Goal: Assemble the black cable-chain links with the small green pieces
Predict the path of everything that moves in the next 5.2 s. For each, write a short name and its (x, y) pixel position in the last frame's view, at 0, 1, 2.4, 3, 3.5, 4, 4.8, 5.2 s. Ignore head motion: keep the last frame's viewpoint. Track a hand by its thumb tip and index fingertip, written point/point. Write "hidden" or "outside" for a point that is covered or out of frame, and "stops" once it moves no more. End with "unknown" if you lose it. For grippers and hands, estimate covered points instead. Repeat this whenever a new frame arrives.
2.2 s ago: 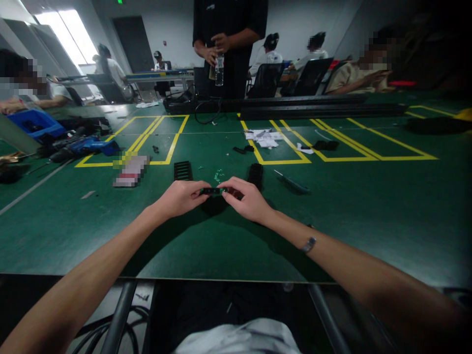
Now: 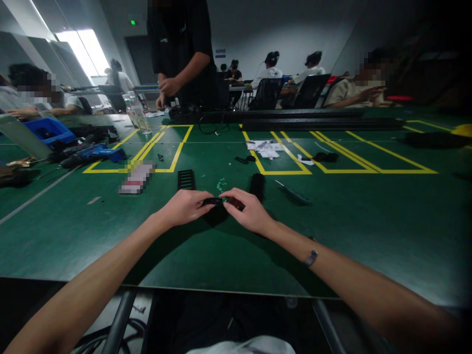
short black cable-chain link: (212, 201) (212, 201) (212, 195) (212, 198) (212, 198) (212, 197) (212, 195) (220, 191)
black cable-chain section with red marks: (235, 203) (235, 201) (235, 199) (236, 201) (236, 201) (236, 201) (237, 201) (248, 193)
left hand: (212, 206)/(215, 201) (213, 207)/(216, 200) (210, 202)/(214, 193) (211, 203)/(214, 195) (211, 203)/(214, 197) (211, 203)/(214, 196) (210, 201)/(212, 195) (220, 196)/(221, 189)
right hand: (227, 204)/(219, 198) (227, 200)/(221, 197) (230, 200)/(220, 193) (230, 201)/(221, 198) (230, 201)/(221, 198) (228, 200)/(219, 194) (227, 201)/(221, 193) (236, 189)/(236, 186)

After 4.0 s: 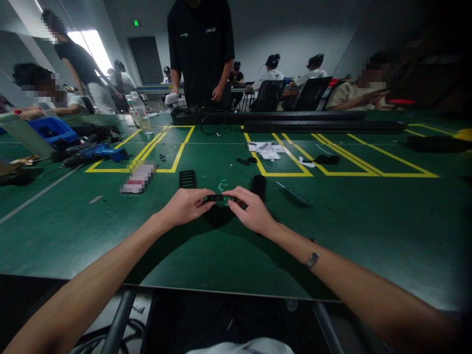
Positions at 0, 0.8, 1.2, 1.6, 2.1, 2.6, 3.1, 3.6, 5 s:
short black cable-chain link: (214, 198) (213, 196) (222, 191) (222, 188) (229, 196) (231, 200) (229, 195) (226, 194) (226, 202)
black cable-chain section with red marks: (237, 202) (238, 202) (249, 194) (250, 194) hidden hidden hidden hidden hidden
left hand: (212, 204)/(215, 197) (212, 201)/(214, 195) (222, 196)/(223, 190) (222, 193)/(224, 188) (227, 201)/(232, 192) (229, 206)/(233, 198) (224, 202)/(231, 191) (225, 201)/(228, 191) (236, 219)/(231, 196)
right hand: (230, 201)/(221, 195) (229, 201)/(222, 194) (238, 190)/(238, 187) (245, 175)/(241, 171) (240, 181)/(239, 172) (240, 185)/(238, 176) (240, 186)/(239, 175) (238, 188)/(236, 178) (234, 191)/(231, 183)

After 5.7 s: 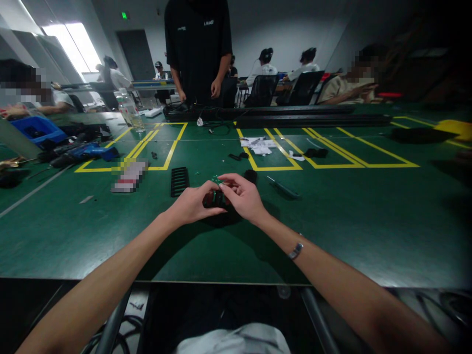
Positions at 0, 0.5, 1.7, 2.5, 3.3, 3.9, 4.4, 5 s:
short black cable-chain link: (215, 198) (216, 197) (214, 192) (214, 188) stops
left hand: (224, 213)/(219, 192) (223, 212)/(219, 192) (220, 205)/(215, 185) (216, 199)/(215, 180) (216, 197)/(213, 179) (216, 197)/(214, 179) (216, 197)/(215, 177) (213, 193)/(216, 177)
right hand: (221, 187)/(218, 180) (221, 187)/(218, 181) (225, 190)/(218, 190) stops

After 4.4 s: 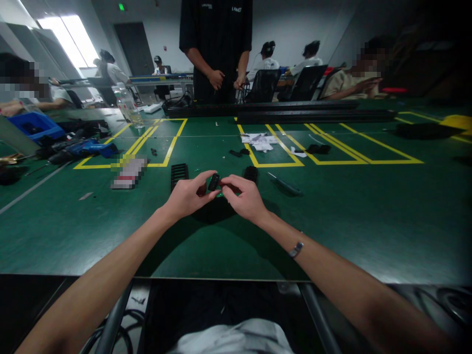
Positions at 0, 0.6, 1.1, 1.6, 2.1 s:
right hand: (225, 187)/(217, 187) (224, 187)/(218, 188) (227, 182)/(221, 177) stops

